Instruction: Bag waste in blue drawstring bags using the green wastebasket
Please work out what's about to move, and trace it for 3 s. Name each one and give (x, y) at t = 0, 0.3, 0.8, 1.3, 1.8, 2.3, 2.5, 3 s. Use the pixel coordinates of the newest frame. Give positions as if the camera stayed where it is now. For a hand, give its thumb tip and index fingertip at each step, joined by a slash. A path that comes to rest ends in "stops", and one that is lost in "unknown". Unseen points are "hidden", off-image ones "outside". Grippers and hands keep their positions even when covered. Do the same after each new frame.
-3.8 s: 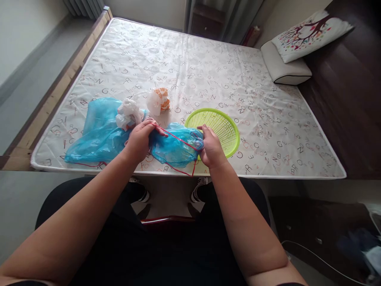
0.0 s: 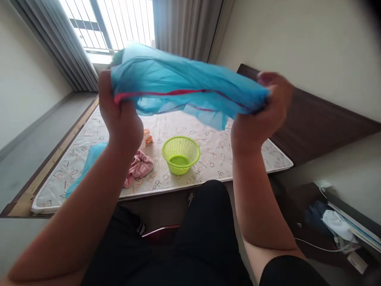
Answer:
blue drawstring bag: (185, 86) (185, 145) (181, 156) (178, 157) (182, 158) (180, 159) (180, 159) (172, 170)

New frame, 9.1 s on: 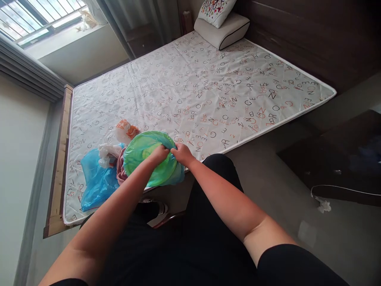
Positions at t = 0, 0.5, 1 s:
blue drawstring bag: (152, 160) (155, 159) (158, 149)
green plastic wastebasket: (151, 160) (153, 158) (158, 152)
left hand: (174, 151)/(172, 149) (161, 164)/(162, 161) (117, 186)/(120, 183)

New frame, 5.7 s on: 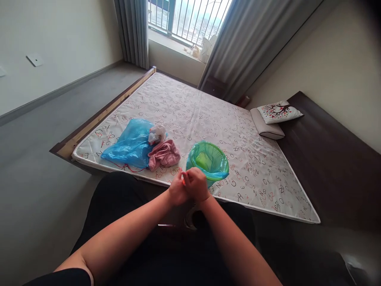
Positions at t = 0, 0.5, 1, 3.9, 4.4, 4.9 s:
blue drawstring bag: (208, 162) (208, 162) (208, 162) (193, 178) (196, 174) (201, 170)
green plastic wastebasket: (207, 164) (207, 164) (207, 164) (208, 186) (213, 181) (226, 185)
crumpled orange and white wrapper: (183, 178) (251, 195) stops
right hand: (184, 172)/(186, 180) (212, 164)/(208, 164) (221, 188)/(219, 187) (217, 185)/(218, 171) (216, 181)/(215, 176) unknown

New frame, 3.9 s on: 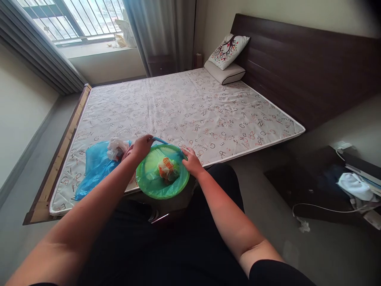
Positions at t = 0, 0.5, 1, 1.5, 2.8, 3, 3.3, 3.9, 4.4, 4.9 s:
blue drawstring bag: (163, 169) (165, 163) (164, 158) (162, 151) (154, 168) (155, 169) (155, 169) (165, 165) (160, 159) (153, 158)
green plastic wastebasket: (163, 172) (165, 165) (158, 166) stops
crumpled orange and white wrapper: (167, 169) (167, 169) (167, 169) (160, 159) hidden hidden hidden hidden hidden hidden
left hand: (154, 141)/(155, 142) (158, 155)/(159, 154) (140, 158)/(139, 158) (114, 140)/(110, 141) (143, 148)/(140, 140) (143, 153)/(135, 138) (143, 153)/(139, 136) (160, 155)/(160, 152) (158, 167)/(151, 158) unknown

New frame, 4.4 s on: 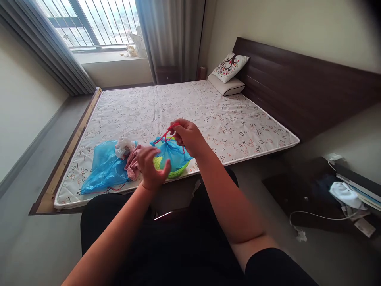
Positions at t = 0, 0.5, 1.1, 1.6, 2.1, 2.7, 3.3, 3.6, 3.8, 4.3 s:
blue drawstring bag: (171, 154) (167, 152) (172, 159) (171, 159) (178, 166) (173, 167) (172, 168) (173, 165) (171, 161) (171, 159)
right hand: (168, 122)/(171, 129) (170, 122)/(173, 131) (174, 126)/(178, 130) (169, 142)/(164, 130) (167, 131)/(161, 130) (169, 158)/(172, 156) (169, 159)/(168, 157) (169, 152)/(168, 146) (177, 140)/(178, 137) (195, 139)/(200, 139)

